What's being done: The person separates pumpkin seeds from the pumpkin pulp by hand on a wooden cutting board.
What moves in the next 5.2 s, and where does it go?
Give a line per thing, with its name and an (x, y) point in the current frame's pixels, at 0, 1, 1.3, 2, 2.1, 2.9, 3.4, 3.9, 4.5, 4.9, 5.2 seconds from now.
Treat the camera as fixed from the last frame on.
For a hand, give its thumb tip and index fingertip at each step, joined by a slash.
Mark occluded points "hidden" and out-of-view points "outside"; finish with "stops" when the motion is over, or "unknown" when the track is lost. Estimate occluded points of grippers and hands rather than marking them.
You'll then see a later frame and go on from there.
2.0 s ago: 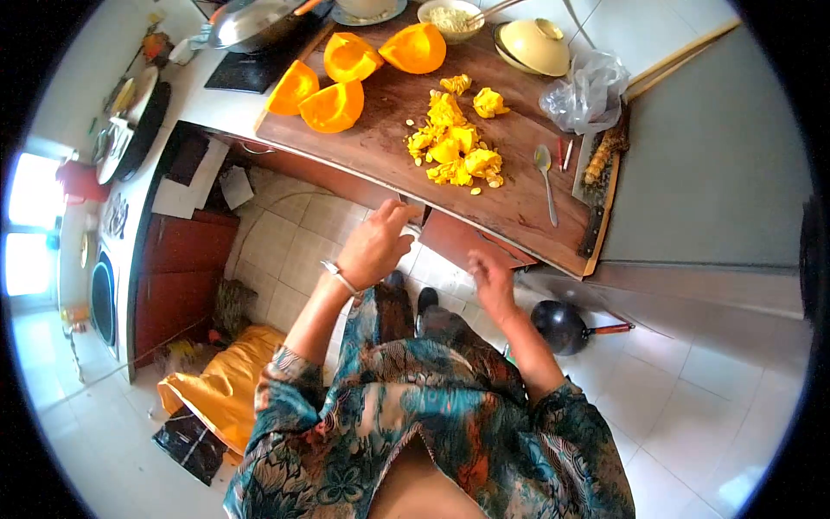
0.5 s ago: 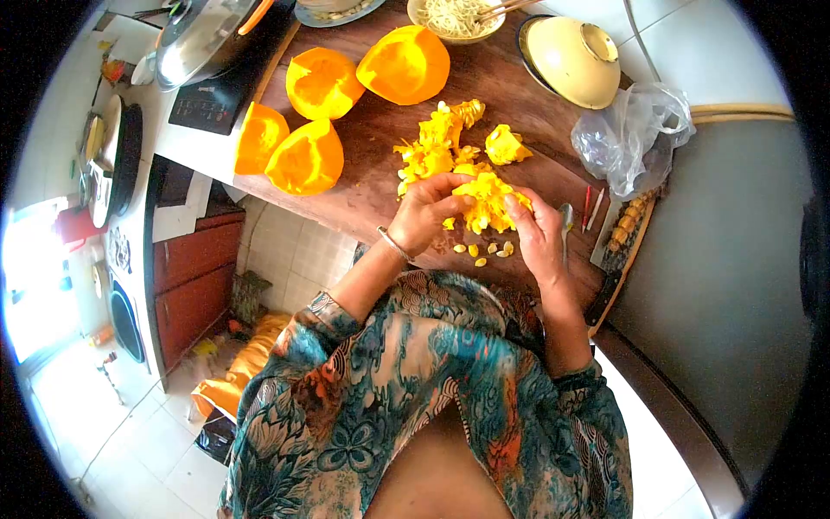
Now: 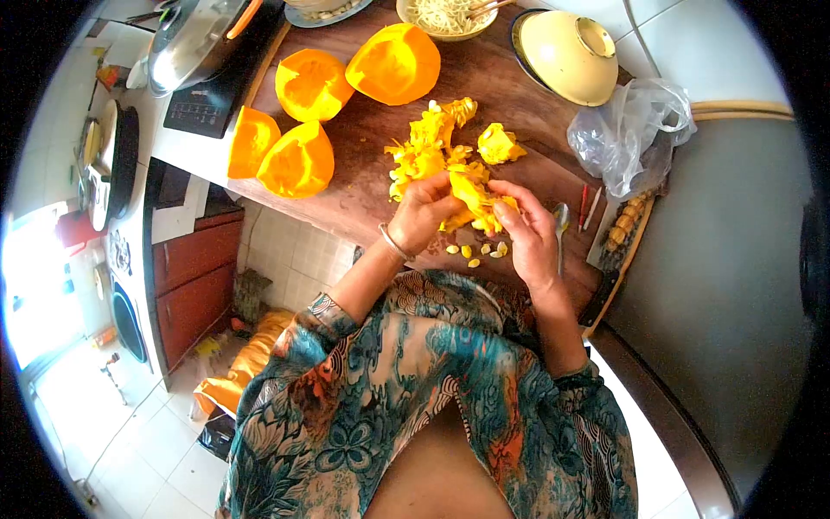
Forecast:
left hand: (462, 203)/(475, 183) (469, 211)/(472, 200) (476, 217)/(483, 187) (467, 208)/(471, 184) (467, 210)/(472, 185) (471, 209)/(481, 188) (466, 193)/(479, 184) (470, 201)/(478, 195) (474, 199)/(480, 192) (475, 197)/(478, 187) (477, 202)/(479, 183)
right hand: (496, 208)/(491, 188) (484, 210)/(490, 188) (492, 211)/(496, 195) (488, 211)/(491, 198) (486, 214)/(489, 200) (497, 223)/(499, 206) (485, 209)/(492, 181) (492, 207)/(494, 188) stops

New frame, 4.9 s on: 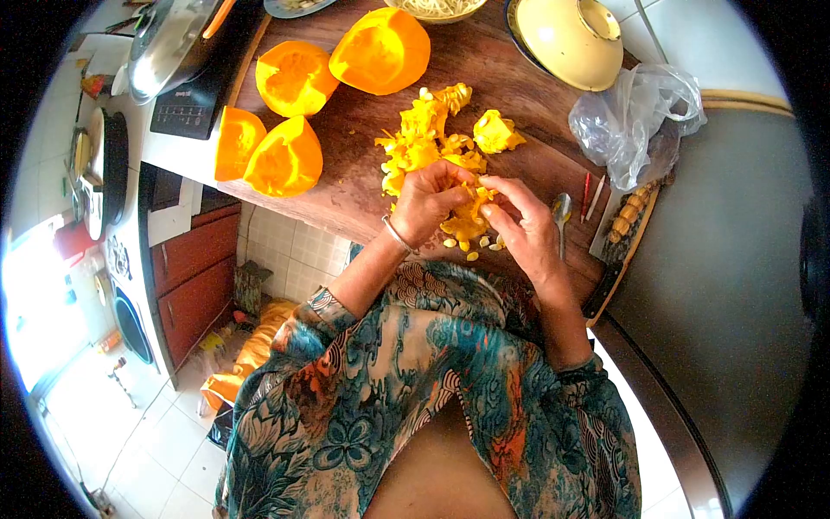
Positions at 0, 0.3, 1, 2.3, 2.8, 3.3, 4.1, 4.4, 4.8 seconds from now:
clump of orange pumpkin pulp with seeds: (468, 211) (469, 212) (474, 209) (465, 208) (458, 203) (478, 210) (471, 196) stops
left hand: (467, 194)/(470, 183) (469, 199)/(471, 179) (473, 211)/(480, 174) (453, 187)/(459, 168) (440, 174)/(453, 156) (475, 213)/(481, 186) (463, 205)/(473, 182) (456, 200)/(468, 178) (463, 202)/(469, 173)
right hand: (492, 205)/(488, 182) (489, 202)/(489, 187) (499, 197)/(494, 182) (496, 201)/(496, 189) (479, 210)/(481, 198) (495, 196)/(493, 184) (492, 211)/(496, 187) (491, 208)/(493, 191) (482, 207)/(488, 178)

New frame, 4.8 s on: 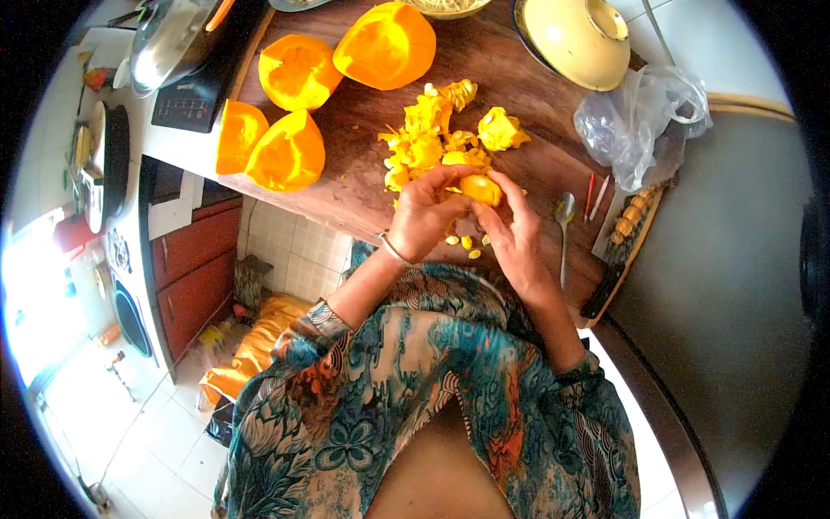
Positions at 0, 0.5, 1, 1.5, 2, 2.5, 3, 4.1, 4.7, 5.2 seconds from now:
clump of orange pumpkin pulp with seeds: (479, 192) (483, 194) (479, 194) (479, 208) (476, 211) (473, 213) (467, 214) (410, 200) (405, 193) (405, 186)
left hand: (465, 200)/(472, 172) (472, 201)/(477, 177) (466, 201)/(476, 177) (467, 205)/(474, 188) (467, 204)/(470, 190) (468, 205)/(471, 194) (463, 202)/(466, 190) (419, 192)/(423, 184) (426, 177)/(434, 177) (418, 160)/(428, 159)
right hand: (484, 206)/(491, 177) (485, 209)/(490, 181) (483, 204)/(489, 179) (483, 207)/(487, 192) (486, 209)/(486, 194) (481, 208)/(481, 195) (484, 205)/(481, 193) (436, 197)/(433, 177) (418, 190)/(432, 163) (479, 199)/(482, 187)

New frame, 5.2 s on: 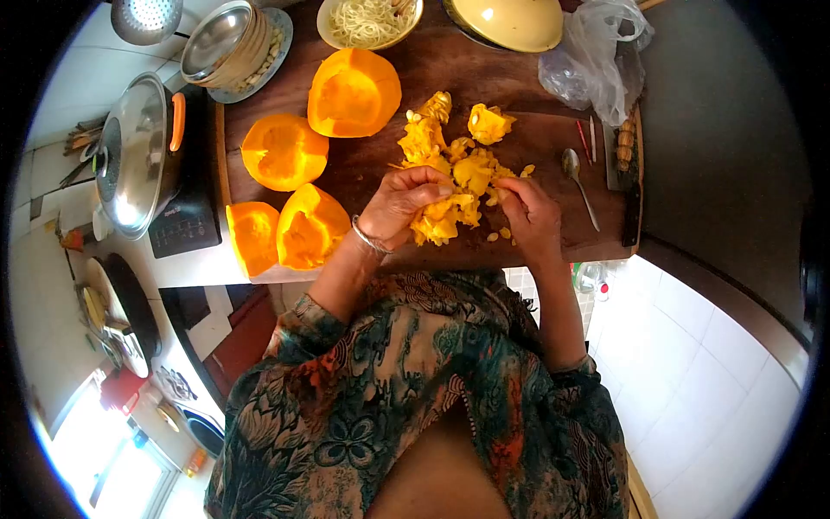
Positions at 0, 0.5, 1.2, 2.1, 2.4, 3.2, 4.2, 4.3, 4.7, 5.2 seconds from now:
clump of orange pumpkin pulp with seeds: (442, 214) (459, 202) (452, 185) (453, 201) (454, 203) (449, 202) (434, 202) stops
left hand: (444, 187)/(450, 183) (461, 187)/(460, 170) (443, 161)/(450, 151) (455, 193)/(459, 172) (457, 195)/(461, 173) (456, 185)/(457, 169) (442, 192)/(442, 179) (439, 188)/(441, 176) (435, 178)/(443, 165) (432, 185)/(443, 162)
right hand: (505, 196)/(502, 184) (511, 191)/(509, 175) (480, 190)/(478, 173) (476, 198)/(474, 183) (478, 194)/(473, 179) (466, 193)/(469, 176) (453, 191)/(456, 183) (449, 192)/(454, 185) (456, 190)/(457, 181) (449, 191)/(449, 174)

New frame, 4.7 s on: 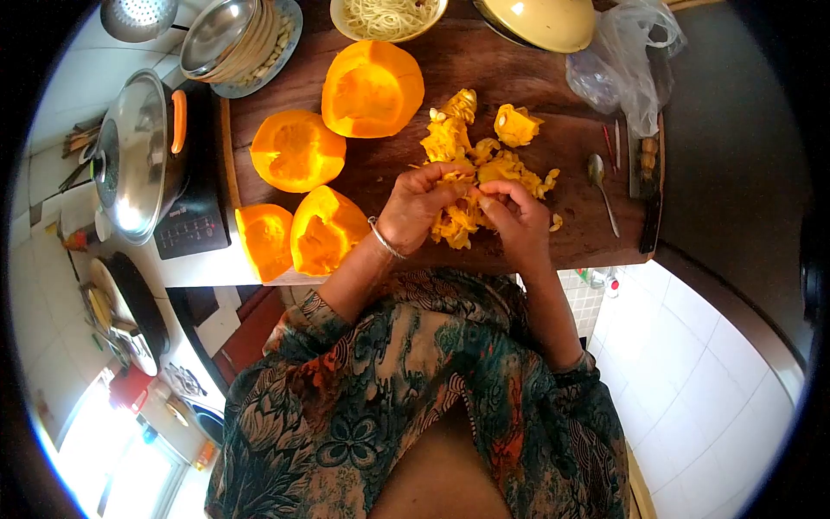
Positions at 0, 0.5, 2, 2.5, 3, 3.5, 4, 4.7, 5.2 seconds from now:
clump of orange pumpkin pulp with seeds: (456, 214) (458, 214) (452, 205) (455, 201) (463, 197) (462, 203) (460, 199) (471, 204) (470, 206)
left hand: (462, 189)/(469, 175) (459, 196)/(470, 171) (440, 161)/(451, 150) (442, 163)/(451, 146) (456, 186)/(464, 168) (466, 196)/(463, 176) (459, 195)/(456, 175) (479, 211)/(484, 183) (477, 203)/(480, 192)
right hand: (484, 202)/(484, 192) (477, 204)/(477, 185) (524, 211)/(522, 195) (481, 219)/(485, 195) (483, 206)/(487, 181) (485, 208)/(486, 193) (484, 209)/(488, 188) (489, 203)/(492, 195) (511, 193)/(509, 183)

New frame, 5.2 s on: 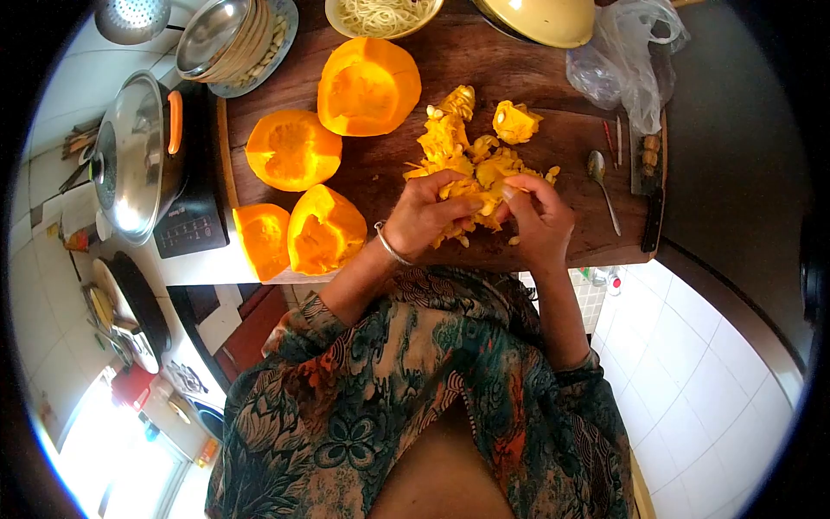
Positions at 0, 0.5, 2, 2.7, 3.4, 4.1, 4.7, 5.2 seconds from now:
clump of orange pumpkin pulp with seeds: (467, 205) (462, 205) (458, 198) (459, 205) (458, 195) (465, 202) (473, 207) (475, 190)
left hand: (474, 202)/(477, 190) (468, 191)/(476, 189) (463, 191)/(471, 183) (458, 186)/(471, 188) (443, 165)/(472, 161) (452, 169)/(486, 161) (467, 189)/(479, 156) (480, 201)/(480, 153)
right hand: (509, 192)/(507, 181) (489, 199)/(497, 180) (549, 190)/(551, 177) (472, 212)/(481, 190) (544, 205)/(545, 194) (476, 207)/(476, 191) (497, 211)/(498, 191) (507, 204)/(498, 181)

